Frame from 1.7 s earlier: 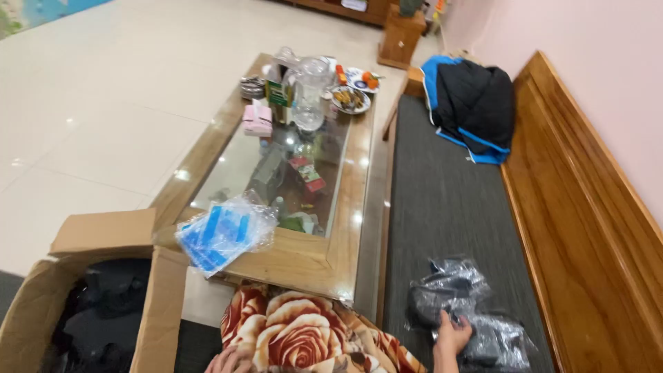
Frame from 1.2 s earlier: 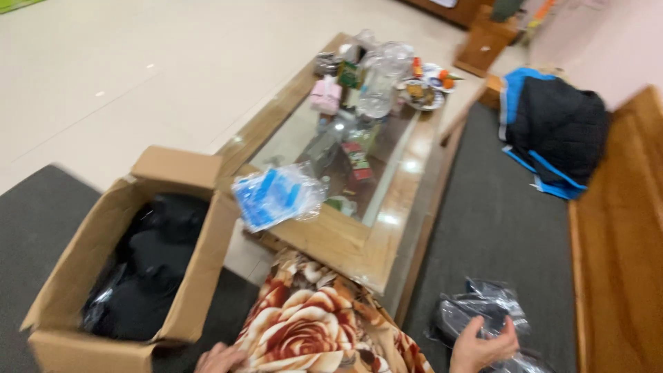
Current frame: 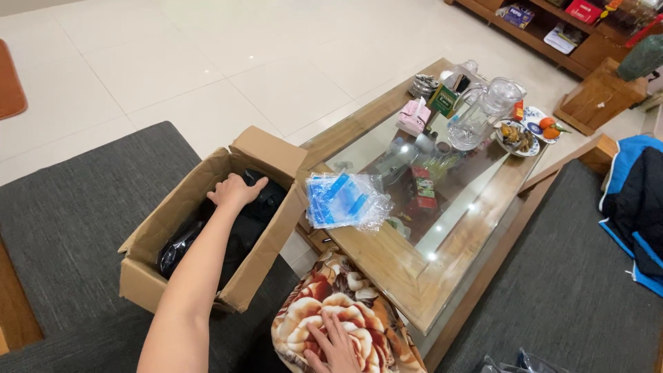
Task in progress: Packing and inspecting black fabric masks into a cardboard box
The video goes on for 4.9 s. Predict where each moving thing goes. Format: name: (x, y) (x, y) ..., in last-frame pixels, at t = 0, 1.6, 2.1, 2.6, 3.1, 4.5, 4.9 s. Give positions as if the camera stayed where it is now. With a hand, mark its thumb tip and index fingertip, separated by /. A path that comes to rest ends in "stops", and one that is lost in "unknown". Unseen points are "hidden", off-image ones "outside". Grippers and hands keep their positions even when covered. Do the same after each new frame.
stack of black fabric masks: (259, 195) (338, 204) (394, 271) (400, 277) (398, 276) (352, 272) (347, 271)
left hand: (265, 181)/(236, 186) (326, 210)/(328, 182) (385, 280)/(398, 252) (396, 284)/(397, 262) (394, 285)/(397, 254) (365, 292)/(365, 283) (352, 287)/(352, 280)
right hand: (304, 352)/(310, 324) (344, 294)/(360, 269) (399, 286)/(410, 267) (402, 293)/(411, 275) (400, 292)/(408, 275) (406, 290)/(406, 285) (419, 296)/(426, 297)

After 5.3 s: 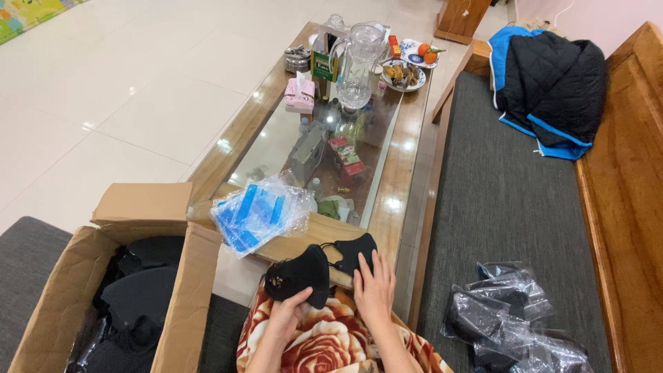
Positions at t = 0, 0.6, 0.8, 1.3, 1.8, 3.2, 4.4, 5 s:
stack of black fabric masks: (299, 277) (300, 282) (301, 281) (296, 287) (288, 284) (293, 280) stops
black fabric mask: hidden hidden hidden hidden (308, 271) (353, 248) (358, 254) (360, 257)
right hand: (357, 273)/(363, 253) (357, 270)/(363, 252) (357, 269)/(363, 251) (326, 277)/(322, 264) (315, 295)/(317, 287) (363, 265)/(371, 254) (368, 269)/(375, 257) (328, 274)/(328, 263)

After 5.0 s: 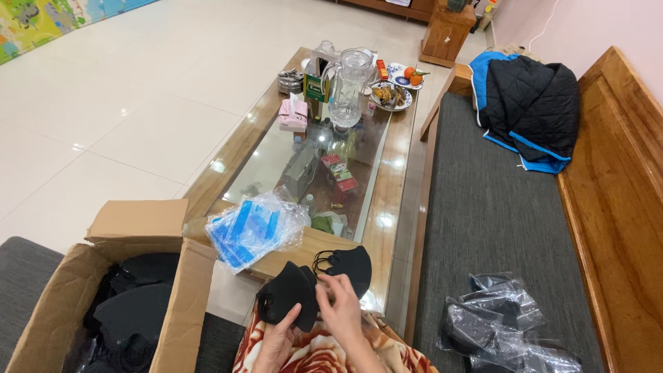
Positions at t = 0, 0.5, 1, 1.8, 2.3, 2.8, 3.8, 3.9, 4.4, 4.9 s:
black fabric mask: hidden hidden (302, 285) (350, 267) (351, 269) stops
right hand: (320, 289)/(320, 278) (301, 291)/(298, 270) (305, 307)/(305, 296) (363, 284)/(365, 278) (366, 287)/(374, 270) (364, 285)/(371, 271) (317, 284)/(323, 261) (307, 288)/(311, 263) (303, 289)/(299, 275) (304, 297)/(305, 286)

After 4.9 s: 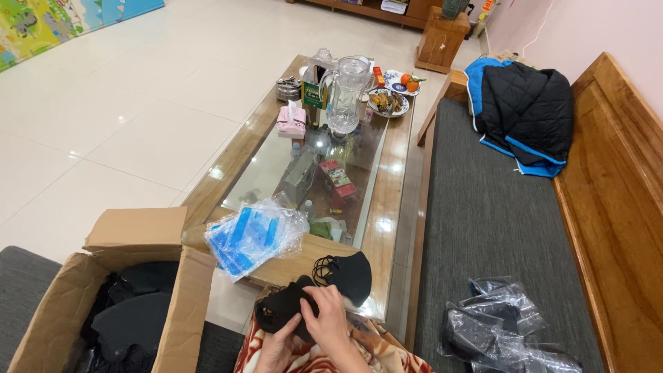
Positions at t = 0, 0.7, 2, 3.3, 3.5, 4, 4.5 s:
black fabric mask: (304, 290) (333, 274) (350, 274) (352, 273) (352, 273) hidden hidden
black fabric mask: hidden hidden hidden (301, 290) (301, 290) (332, 273) (351, 274)
right hand: (303, 303)/(305, 291) (346, 288)/(347, 285) (364, 286)/(365, 274) (303, 318)/(302, 306) (310, 310)/(311, 302) (345, 287)/(345, 284) (364, 286)/(376, 273)

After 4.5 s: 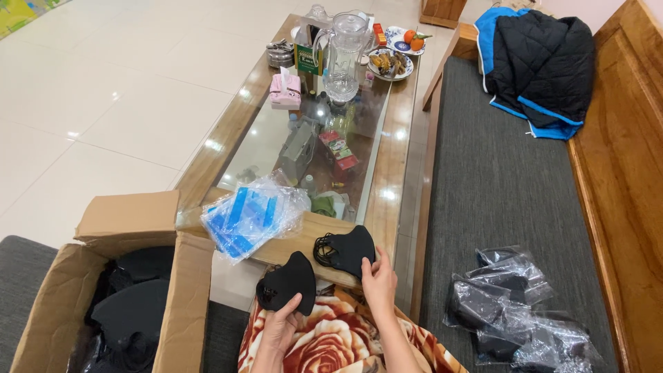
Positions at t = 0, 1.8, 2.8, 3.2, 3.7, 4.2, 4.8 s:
black fabric mask: hidden hidden hidden (302, 263) (335, 245) (353, 246) (351, 245)
left hand: (297, 299)/(296, 288) (296, 290)/(301, 281) (298, 289)/(295, 278) stops

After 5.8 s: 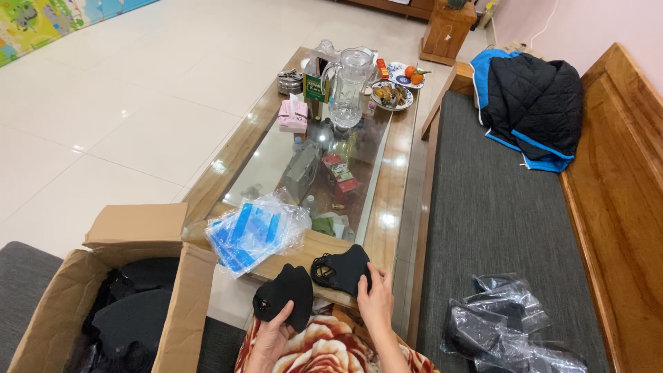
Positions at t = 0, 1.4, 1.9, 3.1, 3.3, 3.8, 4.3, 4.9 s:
black fabric mask: hidden (302, 282) (316, 285) (350, 265) stops
right hand: (362, 278)/(368, 265) (301, 307)/(302, 297) (329, 289)/(328, 284) (346, 289)/(355, 268) (345, 290)/(355, 268) (344, 290)/(354, 268) (337, 286)/(343, 265) (306, 291)/(306, 271)

